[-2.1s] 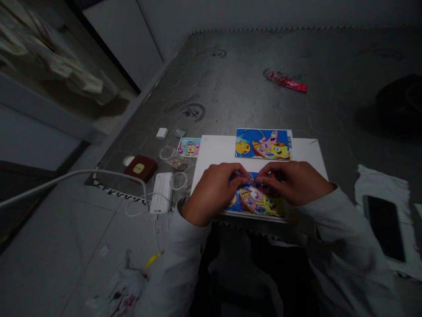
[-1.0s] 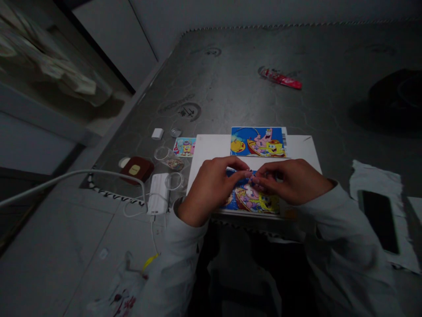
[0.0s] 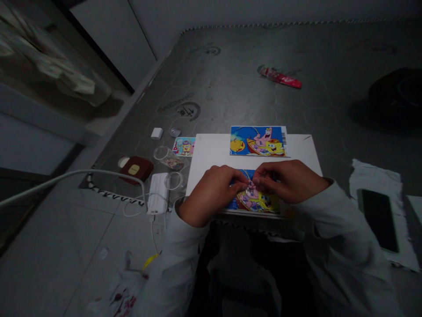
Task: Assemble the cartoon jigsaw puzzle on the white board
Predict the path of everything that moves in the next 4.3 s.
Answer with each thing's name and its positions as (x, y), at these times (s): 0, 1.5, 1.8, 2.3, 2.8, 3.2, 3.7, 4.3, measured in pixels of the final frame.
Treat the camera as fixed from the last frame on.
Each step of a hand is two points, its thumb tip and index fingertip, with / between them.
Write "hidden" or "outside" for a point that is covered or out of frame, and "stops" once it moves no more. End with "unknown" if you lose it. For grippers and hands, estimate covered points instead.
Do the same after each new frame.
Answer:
right hand: (256, 180)/(255, 183) (258, 194)/(259, 189) (258, 194)/(259, 189) (257, 194)/(262, 189) (257, 194)/(259, 188) stops

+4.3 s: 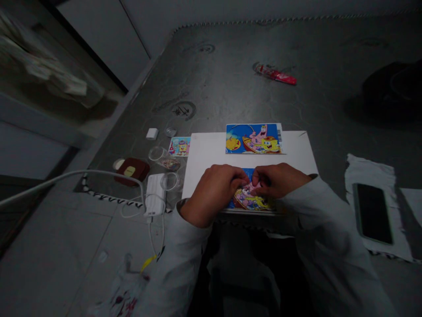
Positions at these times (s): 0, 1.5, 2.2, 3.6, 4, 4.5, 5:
left hand: (244, 181)/(247, 183) (248, 178)/(251, 180) (227, 181)/(230, 182) (244, 185)/(242, 183) (235, 179)/(231, 177) (222, 171)/(218, 171) (205, 147)/(208, 148)
right hand: (254, 192)/(256, 186) (254, 193)/(257, 187) (253, 193)/(257, 187) (255, 192)/(257, 187) (254, 193)/(257, 187) (257, 188)/(260, 184) (282, 147)/(295, 148)

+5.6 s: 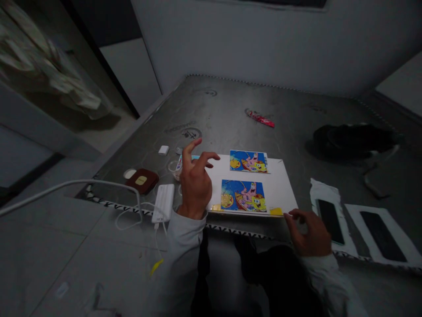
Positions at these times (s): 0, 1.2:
left hand: (199, 169)/(216, 159) (229, 211)/(228, 193)
right hand: (284, 215)/(287, 216) (258, 209)/(253, 196)

